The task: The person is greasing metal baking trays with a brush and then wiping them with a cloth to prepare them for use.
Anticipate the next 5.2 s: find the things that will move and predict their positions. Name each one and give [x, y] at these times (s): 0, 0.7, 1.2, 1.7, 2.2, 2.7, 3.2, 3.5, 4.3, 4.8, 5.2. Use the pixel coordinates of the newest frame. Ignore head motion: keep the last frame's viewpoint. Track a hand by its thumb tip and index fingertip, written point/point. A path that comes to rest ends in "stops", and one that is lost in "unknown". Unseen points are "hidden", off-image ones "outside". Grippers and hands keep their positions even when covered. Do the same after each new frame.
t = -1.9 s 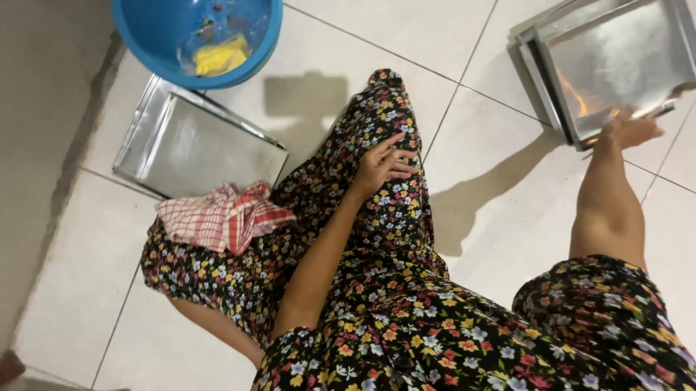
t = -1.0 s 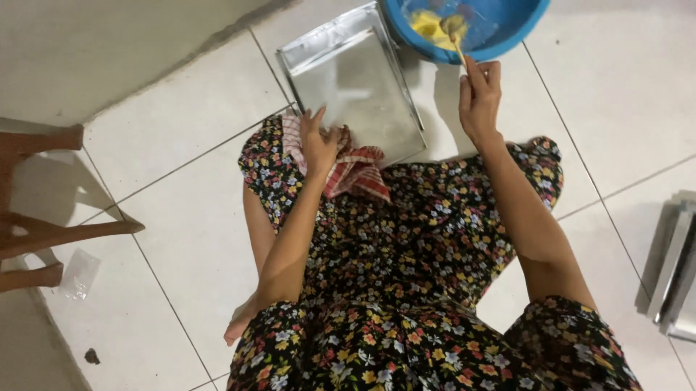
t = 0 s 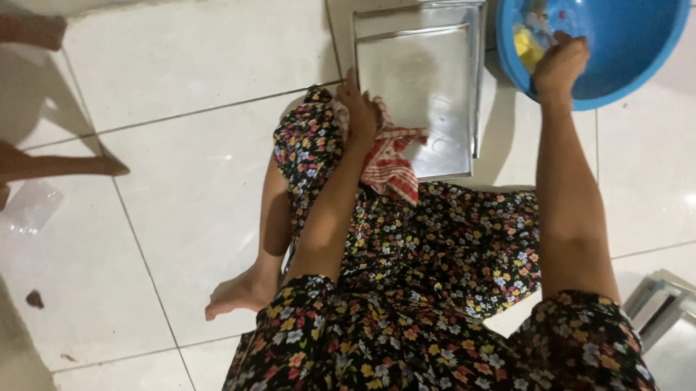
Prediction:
red and white checked cloth: [389, 157] [389, 157] [402, 169] [389, 153] [374, 174] [375, 175] [403, 181] [379, 168] [394, 180] [396, 179] [402, 170]
square metal baking tray: [415, 103] [416, 98] [412, 104] [416, 122] [403, 146] [378, 112] [371, 125] [386, 135] [386, 133] [408, 144] [405, 138]
wooden-handled pastry brush: [546, 37] [552, 93] stops
left hand: [365, 101]/[353, 69] [368, 91]/[366, 82] [380, 83]/[367, 72] [367, 127]/[356, 96] [355, 127]/[345, 107] [310, 114]/[292, 92] [334, 118]/[289, 87] [337, 132]/[324, 102] [352, 141]/[343, 111] [370, 127]/[369, 92] [367, 123]/[365, 90]
right hand: [561, 43]/[560, 36] [430, 139]/[445, 114] [429, 147]/[424, 169] [386, 135]/[381, 118] [348, 140]/[350, 115] [339, 179]/[328, 152] [463, 120]/[468, 96] [366, 134]/[370, 105] [410, 96]/[405, 88] [391, 105]/[381, 105] [395, 103]/[391, 99]

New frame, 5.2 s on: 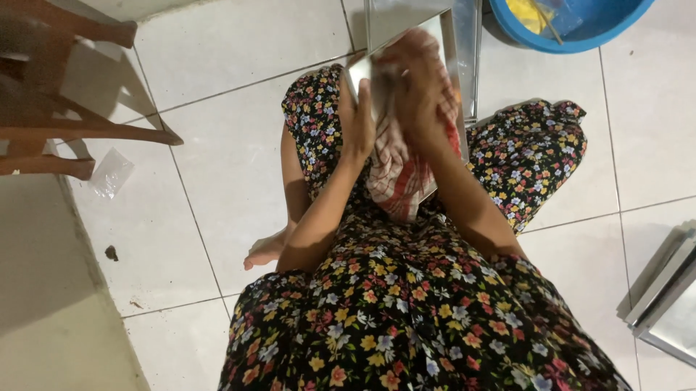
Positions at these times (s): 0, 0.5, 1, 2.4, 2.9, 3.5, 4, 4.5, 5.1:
red and white checked cloth: [406, 136] [401, 148] [399, 156] [395, 165] [410, 80] [393, 134] [414, 109] [363, 173] [380, 138]
square metal baking tray: [407, 103] [364, 70] [346, 64] [399, 59] [426, 91] [397, 60] [368, 61] [371, 71] [396, 69]
left hand: [364, 86]/[362, 57] [306, 80]/[297, 48] [283, 62]/[265, 40] [362, 82]/[339, 41] [393, 110]/[379, 71] [367, 95]/[345, 53] [320, 66]/[307, 23] [313, 52]/[313, 42] [335, 74]/[329, 52]
right hand: [393, 67]/[389, 63] [394, 105]/[403, 88] [375, 142]/[374, 140] [413, 133]/[428, 114] [448, 35]/[433, 62] [416, 111]/[398, 85] [377, 115]/[393, 114] [362, 190]/[367, 172] [391, 103]/[395, 96]

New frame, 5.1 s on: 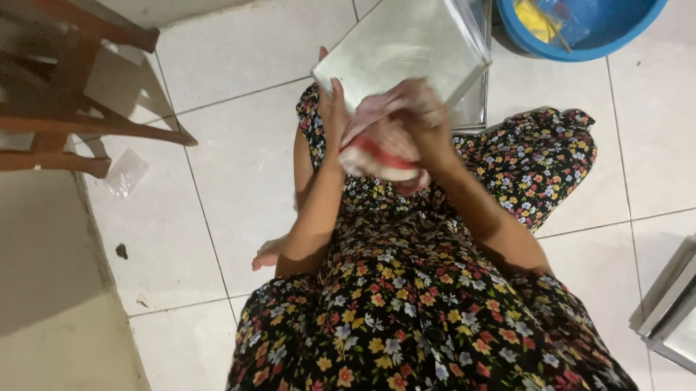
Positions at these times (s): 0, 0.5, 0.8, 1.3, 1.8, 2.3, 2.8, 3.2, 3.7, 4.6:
red and white checked cloth: [386, 136] [398, 100] [412, 57] [423, 55] [417, 70] [436, 87] [446, 79] [389, 106] [385, 113] [389, 105]
square metal baking tray: [402, 67] [430, 92] [401, 93] [399, 86] [389, 84] [369, 74] [373, 67] [352, 47] [376, 57] [398, 61]
left hand: [343, 72]/[337, 52] [387, 110]/[365, 71] [348, 99]/[348, 78] [339, 78]/[343, 48] [320, 69]/[324, 40] [290, 59]/[302, 33] [290, 51]/[298, 27] [315, 61]/[318, 58] [355, 80]/[326, 46] [350, 63]/[337, 44]
right hand: [397, 101]/[401, 95] [393, 82]/[401, 62] [431, 71]/[426, 73] [432, 63]/[448, 33] [418, 82]/[435, 33] [412, 97]/[402, 77] [417, 82]/[415, 75] [373, 127]/[372, 111] [375, 125]/[372, 110] [384, 111]/[375, 96]

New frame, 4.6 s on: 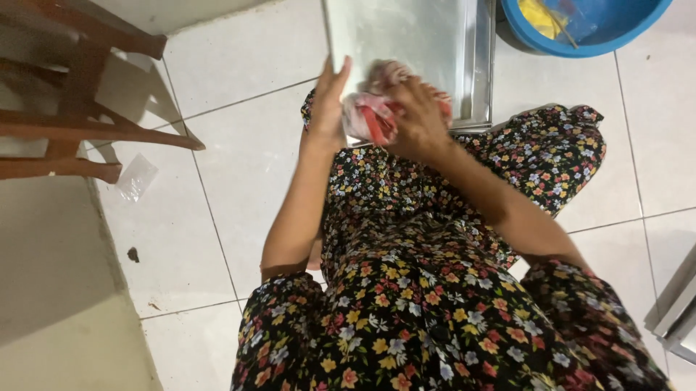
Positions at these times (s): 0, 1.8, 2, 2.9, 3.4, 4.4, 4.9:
red and white checked cloth: [389, 103] [384, 105] [439, 41] [419, 121] [381, 126] [379, 117] [435, 13]
square metal baking tray: [398, 60] [370, 72] [402, 80] [381, 69] [376, 66] [371, 51] [416, 89]
left hand: [350, 61]/[338, 43] [333, 83]/[341, 76] [367, 86]/[359, 82] [338, 45]/[342, 40] [335, 53]/[322, 18] [344, 74]/[353, 93] [391, 95]/[390, 83]
right hand: [384, 110]/[375, 94] [393, 145]/[386, 132] [421, 52]/[430, 35] [390, 111]/[388, 105] [365, 160]/[363, 132] [371, 145]/[367, 121] [421, 23]/[424, 19]

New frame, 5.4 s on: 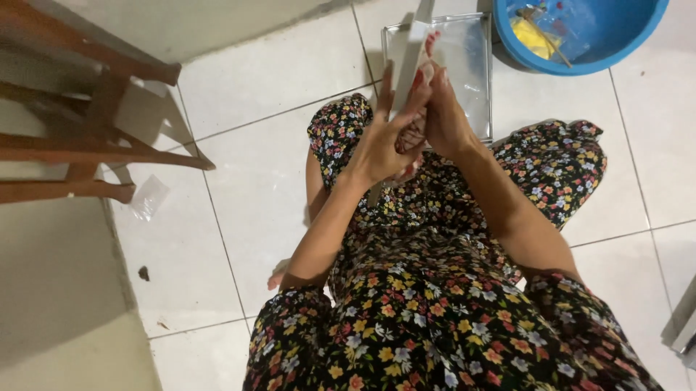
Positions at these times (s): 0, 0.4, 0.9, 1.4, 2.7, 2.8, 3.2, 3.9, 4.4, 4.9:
red and white checked cloth: [416, 114] [424, 124] [444, 146] [421, 93] [433, 88] [387, 56] [435, 75] [381, 69] [415, 76] [427, 112]
square metal baking tray: [405, 92] [412, 90] [437, 135] [422, 114] [420, 111] [412, 136] [428, 112] [459, 98] [431, 103] [437, 90]
left hand: [425, 139]/[423, 82] [421, 131]/[419, 124] [417, 124]/[431, 118] [399, 76]/[379, 49] [448, 75]/[458, 76] [414, 49]/[402, 49] [454, 93]/[437, 67] [431, 91]/[406, 50] [456, 87]/[434, 68] [465, 135]/[436, 89]
right hand: [425, 79]/[409, 55] [409, 85]/[416, 85] [443, 95]/[459, 99] [434, 99]/[447, 78] [477, 112]/[449, 119] [476, 115]/[448, 125] [477, 116]/[465, 119] [547, 102]/[512, 88] [518, 82]/[484, 87] [518, 65]/[484, 81]

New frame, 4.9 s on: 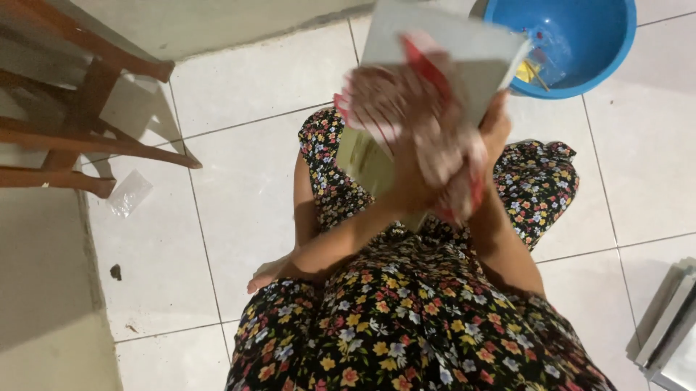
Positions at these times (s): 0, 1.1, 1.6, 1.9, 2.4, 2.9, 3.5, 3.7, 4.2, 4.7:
red and white checked cloth: [419, 125] [387, 139] [375, 85] [446, 126] [432, 80] [359, 53] [420, 135] [430, 136] [364, 64] [429, 146]
square metal baking tray: [430, 103] [497, 83] [424, 135] [441, 103] [404, 125] [401, 137] [440, 90] [438, 86] [405, 124] [444, 90]
left hand: [455, 148]/[428, 103] [440, 133]/[444, 119] [401, 82]/[357, 62] [502, 169]/[489, 116] [470, 116]/[448, 86] [368, 54]/[360, 43] [430, 170]/[409, 157] [438, 152]/[434, 147] [383, 46]/[363, 27] [438, 161]/[437, 151]
right hand: [507, 84]/[475, 97] [598, 81]/[580, 60] [499, 109]/[459, 112] [503, 91]/[477, 75] [452, 122]/[463, 88] [407, 199]/[427, 194] [452, 74]/[450, 69] [449, 92]/[444, 76] [394, 162]/[391, 155] [452, 61]/[448, 64]

